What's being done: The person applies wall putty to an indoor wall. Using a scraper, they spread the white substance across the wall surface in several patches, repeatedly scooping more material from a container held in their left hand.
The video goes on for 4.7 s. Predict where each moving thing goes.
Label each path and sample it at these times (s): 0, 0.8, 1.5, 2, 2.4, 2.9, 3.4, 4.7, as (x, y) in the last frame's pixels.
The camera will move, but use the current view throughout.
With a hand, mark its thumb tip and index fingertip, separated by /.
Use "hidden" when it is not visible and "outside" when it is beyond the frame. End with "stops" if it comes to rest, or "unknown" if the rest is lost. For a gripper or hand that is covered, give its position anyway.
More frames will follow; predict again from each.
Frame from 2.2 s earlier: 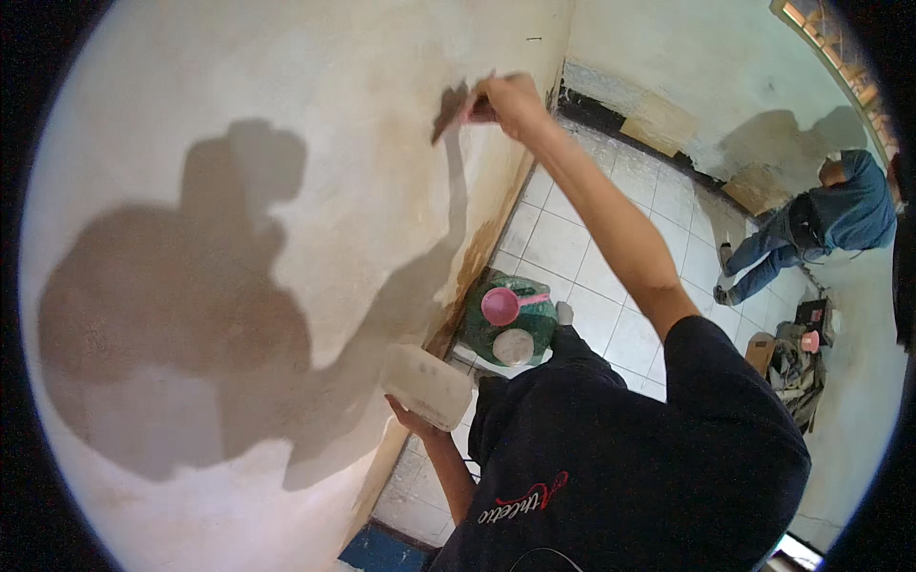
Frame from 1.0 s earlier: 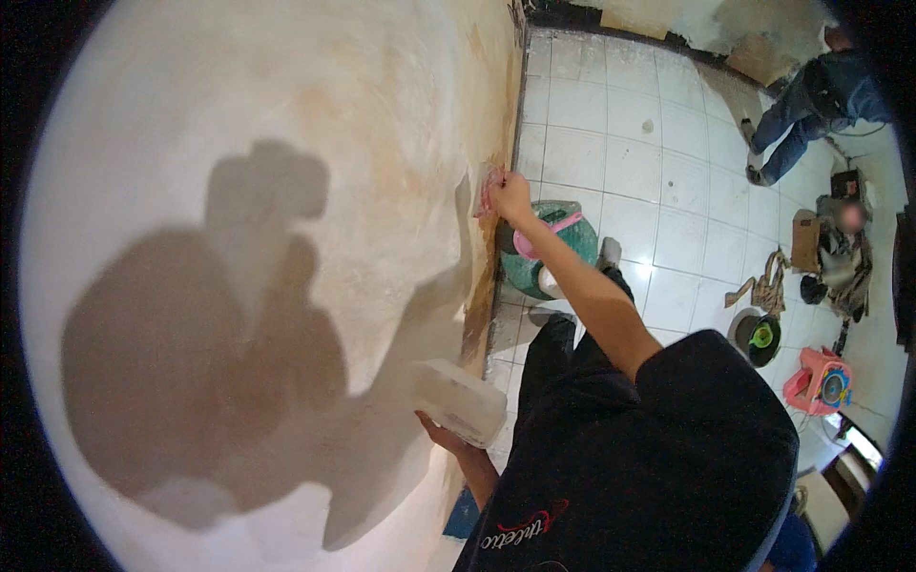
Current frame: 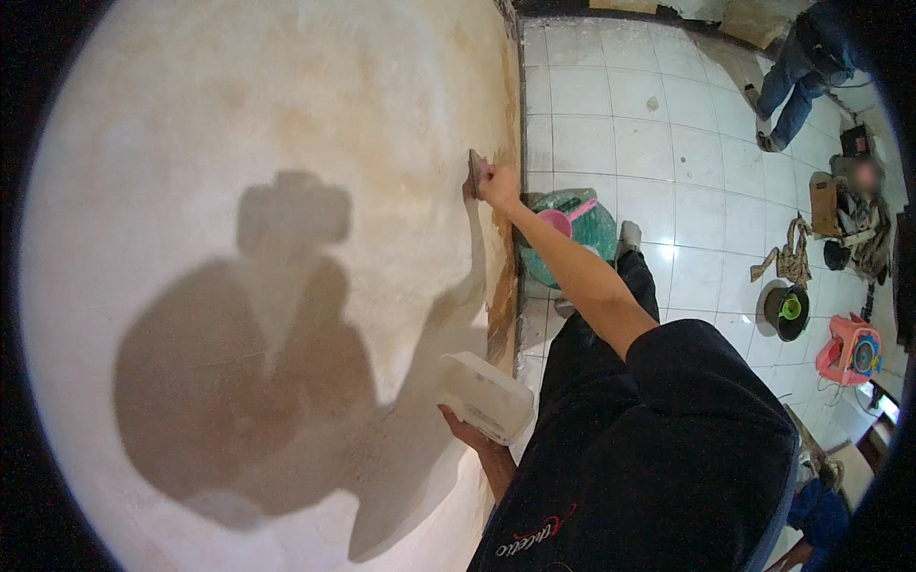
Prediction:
red plastic putty scraper: (477, 173) (486, 204) (362, 179) (404, 174) (474, 129) (348, 140) (401, 235) (404, 141)
left hand: (439, 407)/(453, 383) (445, 407)/(459, 381) (442, 415)/(455, 388) (450, 418)/(461, 393) (443, 401)/(456, 375) (449, 415)/(461, 388) (451, 420)/(462, 395) (463, 420)/(466, 390)
right hand: (482, 164)/(487, 177) (487, 190)/(491, 202) (390, 148)/(392, 165) (399, 152)/(412, 150) (465, 118)/(473, 136) (359, 110)/(374, 137) (401, 206)/(422, 210) (412, 119)/(420, 131)

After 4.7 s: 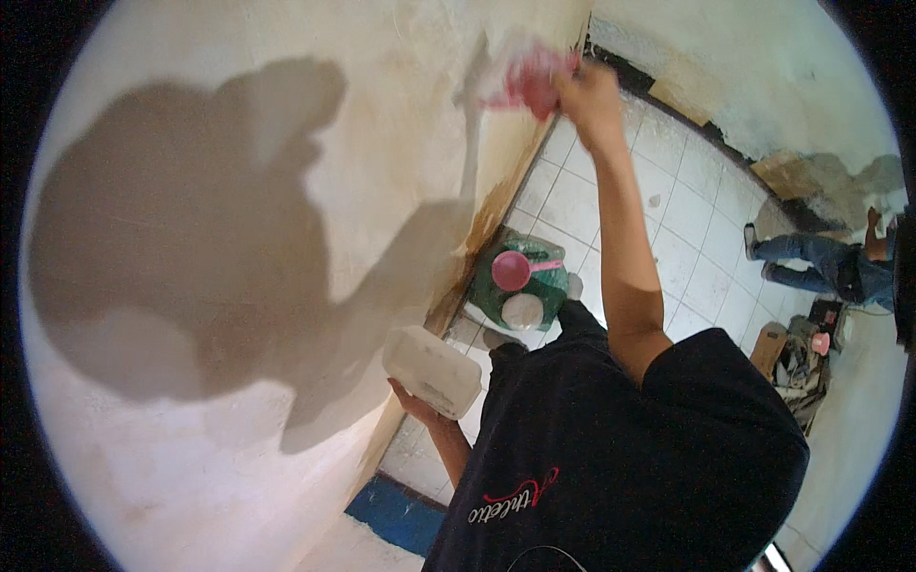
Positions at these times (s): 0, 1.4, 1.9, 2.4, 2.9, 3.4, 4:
red plastic putty scraper: (530, 80) (612, 111) (625, 86) (477, 138) outside (486, 136) (478, 175)
white plastic putty container: (432, 372) (493, 378) (507, 370) (496, 368) (529, 371) (528, 378) hidden
left hand: (390, 383)/(403, 356) (449, 394)/(463, 365) (468, 384)/(479, 355) (457, 387)/(465, 355) (494, 396)/(498, 361) (494, 403)/(500, 368) unknown
right hand: (553, 68)/(547, 83) (633, 133)/(622, 108) (638, 82)/(641, 78) (506, 131)/(492, 126) outside (516, 132)/(501, 130) (510, 149)/(495, 152)

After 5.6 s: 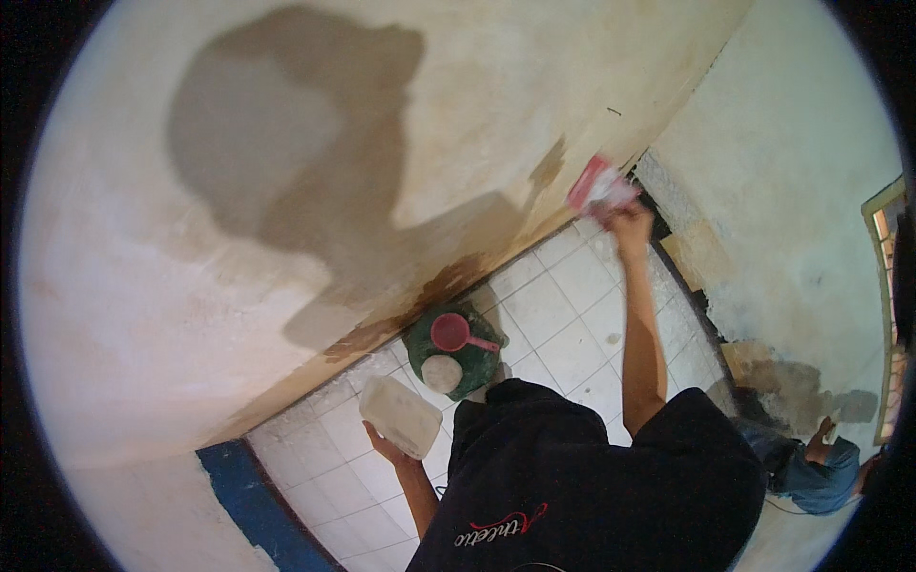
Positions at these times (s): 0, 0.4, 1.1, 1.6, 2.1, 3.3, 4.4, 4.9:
red plastic putty scraper: (603, 189) (498, 172) (578, 236) (487, 175) (486, 253) (502, 122) (522, 220) (534, 210)
right hand: (615, 210)/(615, 202) (511, 190)/(512, 182) (584, 232)/(587, 225) (498, 196)/(496, 188) (496, 247)/(498, 243) (527, 131)/(515, 130) (526, 208)/(526, 205) (543, 207)/(539, 205)

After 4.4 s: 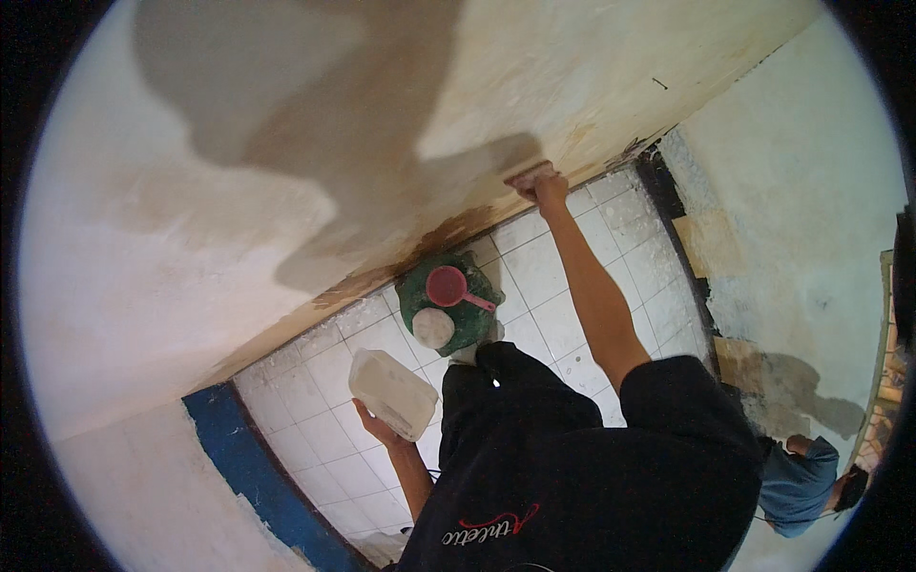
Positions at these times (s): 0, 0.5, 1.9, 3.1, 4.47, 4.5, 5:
red plastic putty scraper: (531, 180) (546, 172) (552, 180) (562, 178) (541, 144) (514, 177) (461, 118)
right hand: (537, 167)/(536, 164) (558, 171)/(553, 167) (553, 190)/(551, 179) (569, 171)/(566, 172) (557, 153)/(552, 143) (542, 165)/(537, 157) (481, 113)/(472, 109)

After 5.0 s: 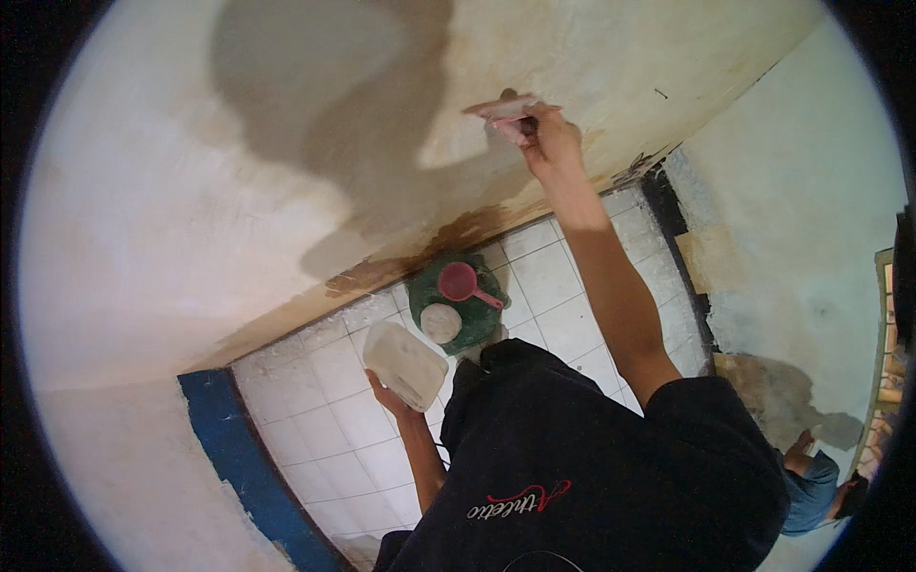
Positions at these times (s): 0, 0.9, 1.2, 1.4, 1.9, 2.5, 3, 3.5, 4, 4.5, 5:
red plastic putty scraper: (510, 110) (577, 22) (497, 186) (449, 194) (466, 85) (435, 189) (449, 93) (603, 64) (616, 142) (642, 43) (613, 337)
white plastic putty container: (405, 365) (393, 382) (395, 375) (389, 387) (388, 375) (386, 395) (387, 384) (384, 384) (374, 373) (389, 359) (414, 360)
left hand: (367, 372)/(384, 348) (354, 389)/(369, 361) (354, 384)/(371, 356) (353, 399)/(367, 371) (351, 389)/(366, 362) (349, 411)/(361, 383) (353, 399)/(366, 371) (352, 395)/(363, 369) (336, 383)/(352, 354) (352, 367)/(370, 337) (353, 362)/(386, 324)
right hand: (527, 109)/(519, 105) (620, 34)/(597, 25) (516, 168)/(505, 170) (459, 178)/(452, 178) (493, 76)/(478, 74) (445, 173)/(436, 170) (470, 79)/(457, 83) (632, 75)/(618, 64) (636, 142)/(629, 136) (681, 36)/(661, 32) (663, 362)/(661, 323)

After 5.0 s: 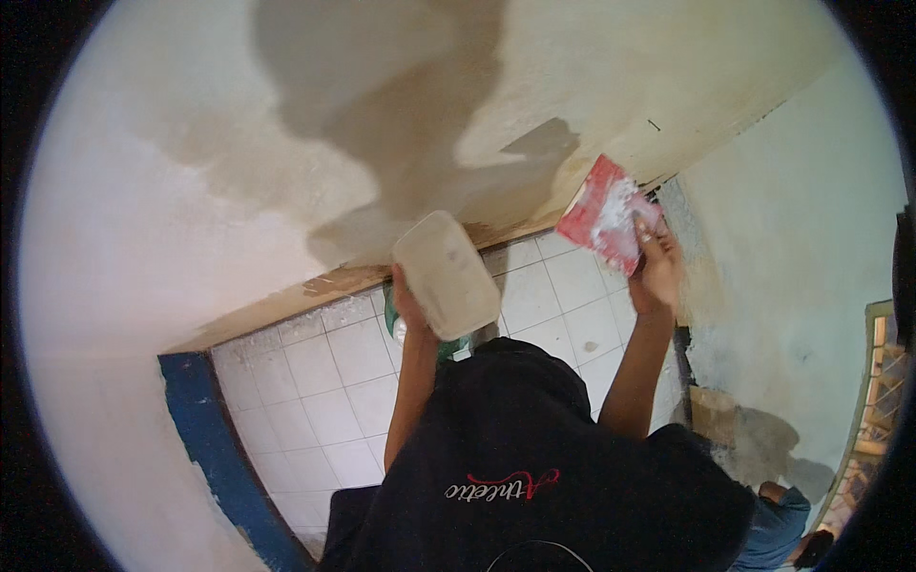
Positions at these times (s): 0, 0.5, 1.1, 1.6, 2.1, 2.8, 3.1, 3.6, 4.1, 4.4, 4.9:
red plastic putty scraper: (608, 214) (558, 238) (526, 257) (547, 264) (550, 243) (586, 69) (627, 10) (555, 131) (637, 32) (598, 133) (673, 13)
white plastic putty container: (447, 275) (523, 251) (511, 266) (515, 265) (497, 244) (446, 268) (433, 269) (410, 271) (429, 269) (407, 275) (406, 275)
left hand: (394, 268)/(426, 245) (474, 232)/(510, 221) (468, 241)/(500, 236) (472, 236)/(506, 237) (451, 220)/(485, 212) (405, 248)/(433, 237) unknown
right hand: (643, 222)/(636, 205) (588, 234)/(589, 220) (555, 253)/(555, 238) (566, 258)/(568, 254) (569, 250)/(563, 241) (616, 52)/(598, 54) (657, 17)/(645, 17) (579, 130)/(573, 124) (671, 36)/(659, 36) (618, 128)/(610, 123) (703, 24)/(696, 21)

